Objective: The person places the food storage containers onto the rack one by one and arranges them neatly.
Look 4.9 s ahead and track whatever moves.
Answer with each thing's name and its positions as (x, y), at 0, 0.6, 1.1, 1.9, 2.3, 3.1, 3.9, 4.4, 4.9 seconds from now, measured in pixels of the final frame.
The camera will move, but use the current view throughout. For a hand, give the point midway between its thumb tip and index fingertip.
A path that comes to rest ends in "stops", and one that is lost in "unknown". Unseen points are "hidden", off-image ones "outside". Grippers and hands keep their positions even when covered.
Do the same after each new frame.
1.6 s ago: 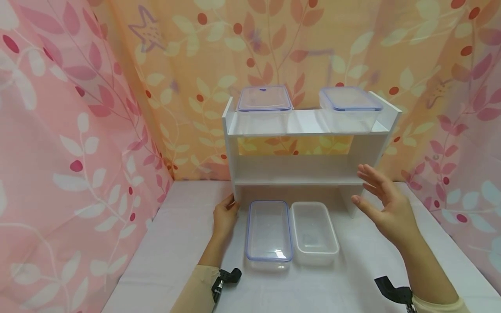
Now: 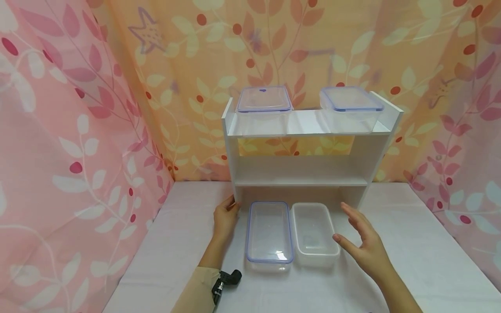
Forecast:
right hand: (339, 225) (330, 230) (327, 237) (321, 243) (320, 244) (320, 244) (322, 242) (325, 241) (327, 241)

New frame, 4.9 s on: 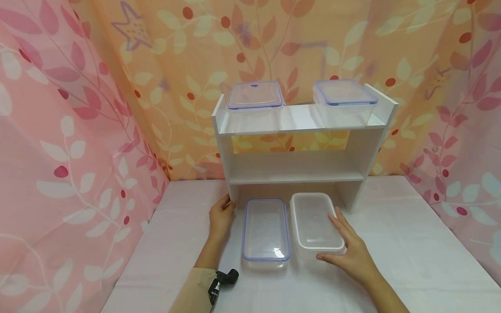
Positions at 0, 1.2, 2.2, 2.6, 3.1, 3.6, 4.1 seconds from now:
clear container with white-rimmed lid: (316, 226) (306, 225) (295, 215) (287, 208) (280, 199) (275, 193) (273, 187)
right hand: (323, 238) (314, 239) (302, 226) (295, 220) (287, 208) (282, 201) (279, 194)

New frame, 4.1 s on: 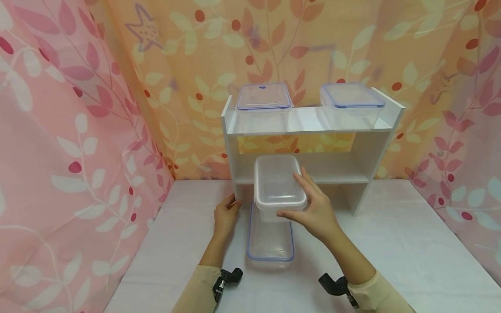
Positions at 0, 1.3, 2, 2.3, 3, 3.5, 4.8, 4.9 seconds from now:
clear container with white-rimmed lid: (279, 187) (270, 174) (266, 167) (265, 166) (263, 164) stops
right hand: (285, 194) (275, 179) (271, 171) (270, 169) unknown

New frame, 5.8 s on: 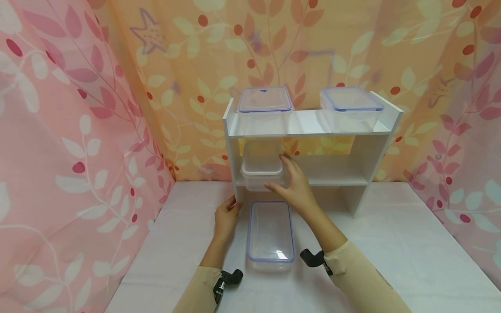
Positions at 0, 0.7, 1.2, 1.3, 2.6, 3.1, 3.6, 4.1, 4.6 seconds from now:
right hand: (272, 170) (275, 181) (278, 196) (279, 198) (283, 231) (281, 239) (281, 242) (279, 247) (277, 250)

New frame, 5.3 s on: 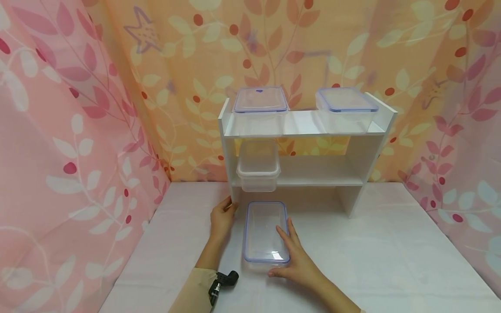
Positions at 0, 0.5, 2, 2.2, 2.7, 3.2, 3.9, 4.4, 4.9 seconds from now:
long clear container with blue-trimmed lid: (266, 236) (266, 236) (270, 236) (276, 235) (289, 235) (305, 235) (324, 228) (335, 214) (341, 197)
right hand: (272, 252) (273, 250) (280, 251) (285, 251) (301, 252) (320, 255) (342, 249) (355, 233) (360, 214)

